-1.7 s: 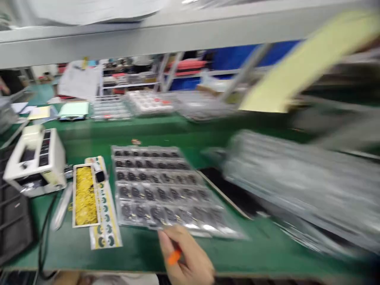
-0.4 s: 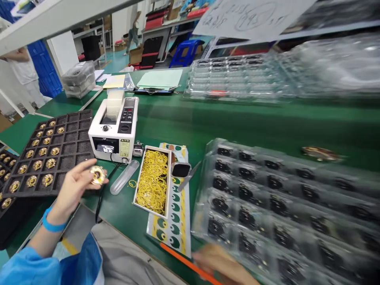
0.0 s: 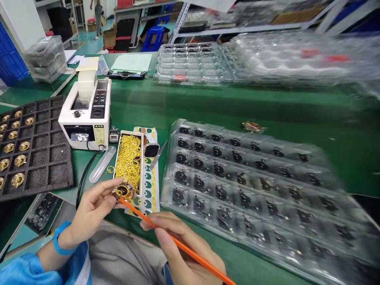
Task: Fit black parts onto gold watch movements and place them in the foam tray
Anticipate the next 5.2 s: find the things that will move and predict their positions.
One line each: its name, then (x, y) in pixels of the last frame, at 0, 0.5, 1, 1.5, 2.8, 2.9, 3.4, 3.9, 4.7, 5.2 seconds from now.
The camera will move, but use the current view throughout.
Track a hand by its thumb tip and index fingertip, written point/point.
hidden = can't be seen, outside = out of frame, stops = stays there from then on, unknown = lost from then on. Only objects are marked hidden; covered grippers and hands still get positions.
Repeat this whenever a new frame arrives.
orange plastic pry stick: (177, 241) (165, 237) (184, 228) (174, 229) (183, 227) (185, 228) (149, 222) (151, 225) (210, 207) (174, 242)
gold watch case: (123, 192) (125, 190) (130, 189) (130, 190) (129, 199) (129, 200) (129, 197) (128, 195) (119, 186) (144, 204)
black round watch part: (179, 196) (179, 196) (179, 196) (179, 196) (179, 196) (179, 196) (179, 196) (179, 196) (178, 197) (144, 207)
yellow plastic ring: (122, 191) (124, 188) (129, 189) (130, 190) (129, 198) (128, 198) (129, 196) (130, 205) hidden hidden
left hand: (117, 196)/(124, 181) (121, 194)/(125, 177) (126, 193)/(128, 176) (131, 196)/(132, 178) (139, 202)/(133, 191) (139, 206)/(133, 195) (134, 204)/(136, 188) (126, 202)/(132, 183) (116, 190)/(114, 172) (150, 211)/(145, 227)
right hand: (158, 226)/(148, 226) (151, 227)/(139, 226) (161, 216)/(161, 208) (150, 210)/(145, 202) (183, 237)/(173, 222) (187, 239)/(174, 222) (141, 204)/(134, 199) (132, 208)/(134, 220) (191, 194)/(180, 194) (152, 226)/(143, 214)

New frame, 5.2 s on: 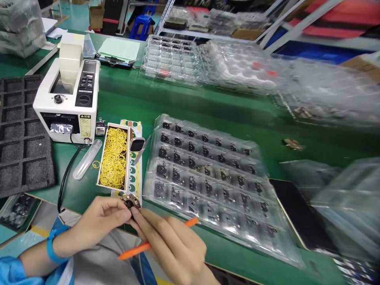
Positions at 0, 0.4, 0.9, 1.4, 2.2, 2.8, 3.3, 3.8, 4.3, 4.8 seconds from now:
orange plastic pry stick: (159, 240) (168, 250) (168, 207) (157, 204) (144, 199) (148, 255) (141, 223) (140, 224) (157, 227) (139, 240)
gold watch case: (131, 203) (130, 203) (126, 198) (126, 200) (121, 197) (114, 202) (117, 204) (116, 203) (112, 206) (106, 212)
black round watch part: (130, 205) (139, 219) (128, 200) (126, 201) (122, 198) hidden hidden hidden hidden hidden
left hand: (138, 211)/(131, 226) (130, 208)/(137, 214) (119, 205)/(126, 183) (122, 209)/(128, 187) (131, 195)/(121, 188) (122, 200)/(110, 198) (122, 205)/(125, 194) (118, 204)/(124, 195) (120, 201)/(109, 200) (116, 213)/(108, 212)
right hand: (138, 225)/(129, 213) (154, 225)/(139, 221) (135, 197)/(135, 206) (133, 196)/(132, 207) (129, 194)/(128, 194) (126, 225)/(112, 227) (126, 204)/(119, 201) (125, 204)/(119, 202) (131, 205)/(126, 204) (123, 213)/(115, 216)

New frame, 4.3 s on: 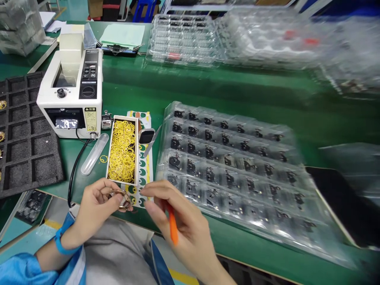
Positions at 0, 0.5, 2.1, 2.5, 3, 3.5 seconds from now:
orange plastic pry stick: (172, 222) (153, 235) hidden (185, 217) (172, 206) (168, 205)
gold watch case: (122, 200) (117, 207) hidden (163, 213) (160, 212) (156, 210)
piece of clear tape: hidden (65, 123) (59, 123) (93, 121) (153, 213) (147, 208)
left hand: (131, 196)/(119, 195) (127, 207)/(119, 207) (74, 116)/(73, 127) (101, 123)/(96, 143) (145, 206)/(131, 222) (147, 202)/(130, 220)
right hand: (142, 199)/(137, 199) (135, 208)/(126, 211) unknown

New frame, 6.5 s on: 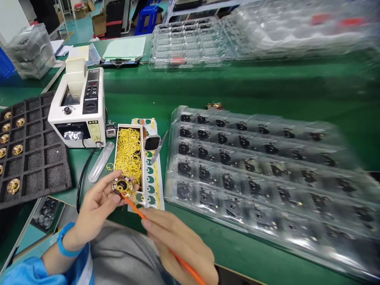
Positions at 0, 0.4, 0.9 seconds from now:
orange plastic pry stick: (165, 241) (189, 240) (149, 238)
gold watch case: (122, 187) (131, 190) (131, 189)
right hand: (153, 229)/(136, 224) (159, 224)/(157, 212) (143, 219)/(124, 209)

